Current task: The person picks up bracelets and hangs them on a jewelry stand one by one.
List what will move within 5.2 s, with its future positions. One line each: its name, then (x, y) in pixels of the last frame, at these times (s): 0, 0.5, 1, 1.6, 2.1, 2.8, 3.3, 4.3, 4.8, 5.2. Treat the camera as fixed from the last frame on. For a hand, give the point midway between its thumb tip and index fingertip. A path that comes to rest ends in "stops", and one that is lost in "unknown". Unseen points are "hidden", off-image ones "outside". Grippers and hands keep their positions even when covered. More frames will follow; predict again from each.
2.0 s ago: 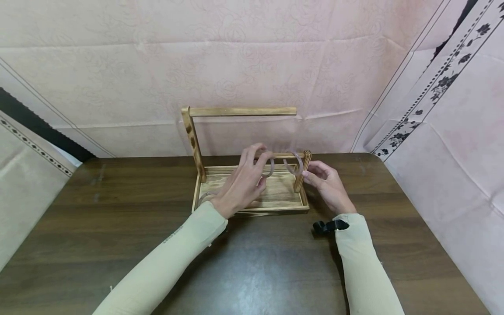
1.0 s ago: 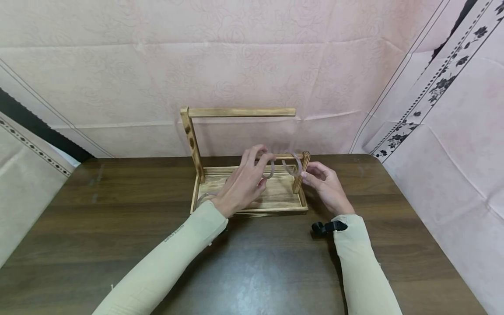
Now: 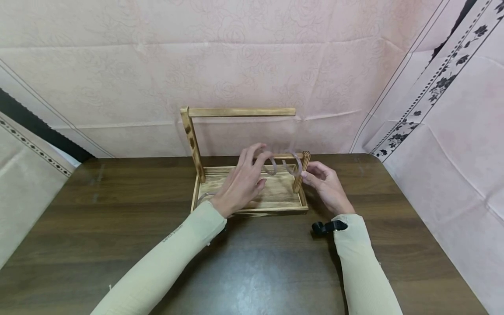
left hand: (265, 167) (256, 167) (239, 168) (187, 149) (195, 152) (196, 157) (197, 159) stops
right hand: (299, 170) (299, 169) (299, 170) (299, 170) (301, 169) (301, 172) (303, 184) (284, 200) (271, 200) (259, 201)

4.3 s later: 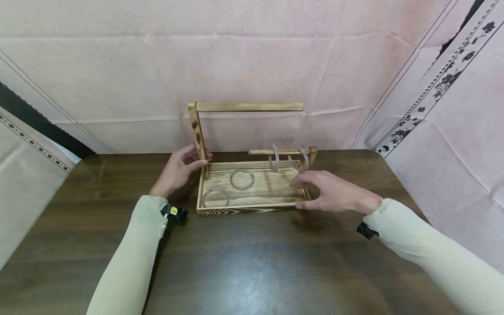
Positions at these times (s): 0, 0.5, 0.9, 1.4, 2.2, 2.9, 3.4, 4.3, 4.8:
right hand: (291, 196) (279, 196) (267, 197) (256, 200) (235, 197) (227, 196) (221, 196) (214, 200) (210, 202)

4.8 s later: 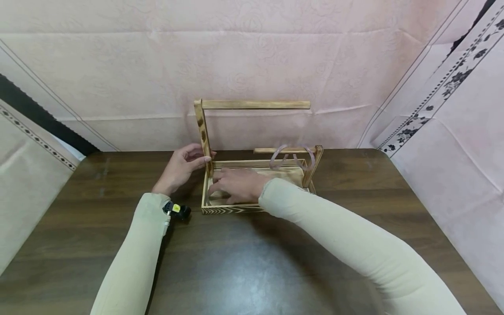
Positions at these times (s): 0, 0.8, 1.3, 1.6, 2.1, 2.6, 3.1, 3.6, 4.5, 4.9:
translucent pale pink bangle: (220, 196) (222, 195) (222, 195) (223, 195) (224, 193) (226, 191) (228, 191) (230, 190) (238, 186) (242, 183)
right hand: (214, 201) (219, 200) (217, 202) (220, 201) (224, 198) (222, 196) (222, 195) (222, 194) (229, 192) (233, 190)

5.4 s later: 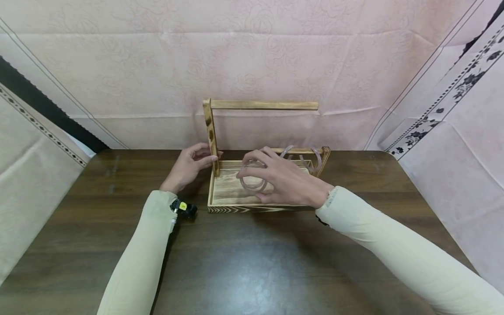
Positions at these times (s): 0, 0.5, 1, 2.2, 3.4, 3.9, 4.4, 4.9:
translucent pale pink bangle: (254, 179) (262, 174) (269, 169) (282, 161) (293, 149) (297, 144) (302, 140) (308, 137)
right hand: (245, 187) (252, 184) (259, 178) (272, 167) (285, 156) (289, 150) (293, 145) (300, 142)

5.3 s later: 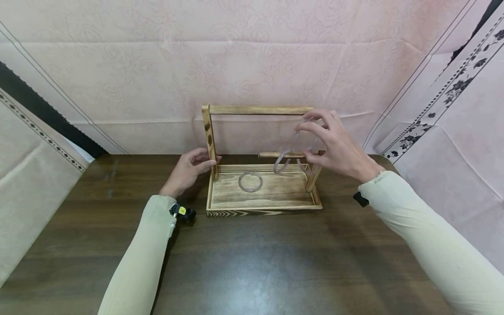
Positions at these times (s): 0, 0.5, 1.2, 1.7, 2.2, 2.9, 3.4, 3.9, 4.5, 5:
translucent pale pink bangle: (309, 136) (314, 132) (314, 127) (311, 123) (306, 122) (296, 120) (293, 121) (286, 121) (279, 121) (272, 122)
right hand: (300, 140) (303, 134) (303, 127) (299, 126) (294, 125) (287, 125) (283, 126) (275, 125) (268, 125) (263, 125)

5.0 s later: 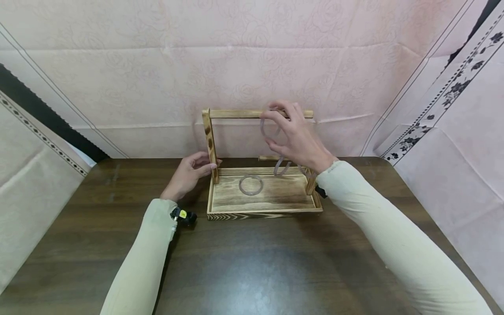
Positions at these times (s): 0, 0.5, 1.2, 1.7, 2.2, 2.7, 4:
translucent pale pink bangle: (272, 125) (265, 125) (259, 125) (254, 125) (248, 125) (246, 125) (243, 123)
right hand: (262, 128) (254, 128) (248, 128) (243, 128) (237, 128) (234, 127) (249, 142)

